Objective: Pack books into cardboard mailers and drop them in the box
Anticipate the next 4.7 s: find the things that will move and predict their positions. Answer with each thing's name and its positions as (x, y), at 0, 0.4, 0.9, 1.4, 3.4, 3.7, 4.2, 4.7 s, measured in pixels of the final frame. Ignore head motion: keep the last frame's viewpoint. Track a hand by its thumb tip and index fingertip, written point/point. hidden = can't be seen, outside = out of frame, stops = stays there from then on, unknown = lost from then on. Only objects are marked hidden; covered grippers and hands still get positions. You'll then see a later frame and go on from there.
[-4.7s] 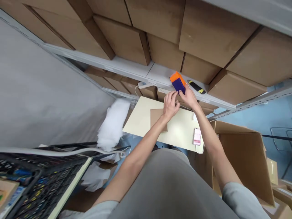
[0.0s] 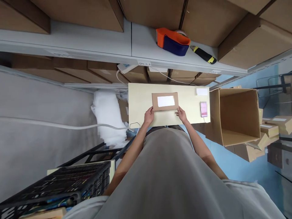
white shipping label: (202, 92) (202, 92) (202, 92) (202, 92) (192, 90) (193, 90) (190, 93) (190, 99)
left hand: (153, 109)/(155, 107) (159, 106)/(159, 100) (186, 101)/(187, 98) (193, 96)/(194, 95) (186, 89)/(186, 91) (187, 88)/(187, 90) (186, 92)/(186, 95) (186, 95)/(181, 99)
right hand: (177, 107)/(176, 106) (191, 108)/(190, 107) (206, 96)/(205, 96) (205, 94)/(204, 94) (196, 94)/(193, 88) (195, 93)/(194, 88) (196, 93)/(194, 88) (196, 93)/(189, 99)

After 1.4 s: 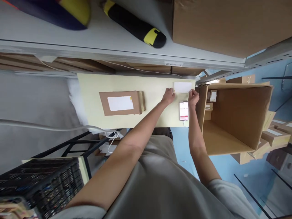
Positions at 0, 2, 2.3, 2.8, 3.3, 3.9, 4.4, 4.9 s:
white shipping label: (183, 87) (167, 87) (168, 88) (163, 92) (140, 111) (70, 150) (21, 173) (30, 190)
left hand: (173, 95)/(175, 93) (161, 85)/(161, 88) (160, 84)/(161, 87) (158, 91)/(158, 94) (128, 108)/(131, 109) (36, 170)/(58, 159) outside/(9, 186) outside/(12, 179)
right hand: (191, 91)/(191, 90) (177, 91)/(175, 81) (176, 91)/(176, 82) (176, 91)/(176, 83) (151, 103)/(150, 106) (83, 151)/(110, 139) (29, 179)/(74, 152) (12, 193)/(59, 170)

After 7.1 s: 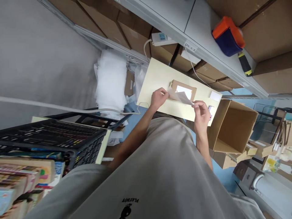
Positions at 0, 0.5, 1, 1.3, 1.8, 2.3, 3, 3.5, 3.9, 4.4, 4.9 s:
white shipping label: (183, 97) (184, 105) (189, 100) (190, 97) (193, 98) (196, 106) (187, 105) (186, 94) (184, 94) stops
right hand: (195, 104)/(193, 106) (190, 105)/(190, 110) (199, 103)/(196, 106) (189, 107)/(187, 106) (193, 110)/(190, 108) (203, 102)/(200, 103) (197, 111)/(194, 112) (194, 96)/(193, 99) (190, 96)/(190, 98) (190, 94)/(189, 96) (189, 95)/(188, 97)

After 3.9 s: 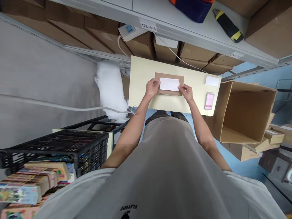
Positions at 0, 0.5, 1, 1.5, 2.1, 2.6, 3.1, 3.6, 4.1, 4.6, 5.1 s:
left hand: (161, 83)/(159, 83) (160, 81)/(159, 82) (159, 83)/(159, 84) (159, 83)/(159, 83) (160, 82)/(159, 83) (160, 82)/(159, 83) (160, 82)/(159, 83) (160, 83)/(159, 83) (168, 86)/(160, 83) (162, 79)/(158, 79) (164, 85)/(160, 77)
right hand: (176, 85)/(178, 88) (177, 84)/(178, 86) (177, 85)/(177, 87) (177, 84)/(177, 87) (177, 85)/(177, 87) (177, 84)/(177, 87) (177, 84)/(177, 86) (177, 85)/(177, 86) (174, 85)/(177, 87) (177, 81)/(177, 83) (173, 87)/(175, 80)

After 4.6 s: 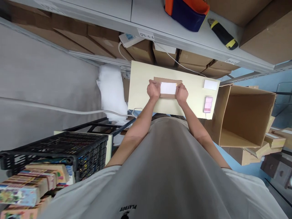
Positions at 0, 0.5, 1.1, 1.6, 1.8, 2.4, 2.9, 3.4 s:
brown cardboard mailer: (168, 88) (168, 88) (168, 88) (168, 90) (168, 90) (190, 106) (194, 126) (231, 142)
white shipping label: (168, 88) (167, 88) (167, 88) (165, 90) (164, 90) (188, 97) (194, 117) (229, 131)
left hand: (161, 83)/(158, 83) (162, 89)/(159, 81) (162, 92)/(161, 84) (164, 96)/(158, 88) unknown
right hand: (175, 85)/(176, 87) (172, 91)/(174, 84) (175, 92)/(175, 84) (173, 97)/(174, 89) (175, 101)/(181, 92) (202, 107)/(198, 106) (205, 126)/(204, 132) (242, 148)/(234, 146)

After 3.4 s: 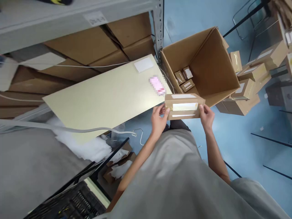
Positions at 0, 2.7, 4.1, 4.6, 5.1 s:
brown cardboard mailer: (184, 106) (186, 81) hidden hidden hidden
left hand: (169, 108)/(166, 104) (183, 75)/(183, 74) outside outside outside
right hand: (201, 105)/(198, 108) (188, 69)/(186, 71) outside outside outside

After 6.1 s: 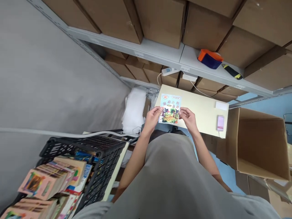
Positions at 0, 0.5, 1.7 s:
picture book with blue front and pink back: (170, 109) (185, 95) (196, 103)
left hand: (163, 108)/(164, 110) (179, 96)/(178, 99) (188, 105)/(188, 104)
right hand: (178, 112)/(179, 110) (191, 100)/(190, 99) (196, 105)/(192, 104)

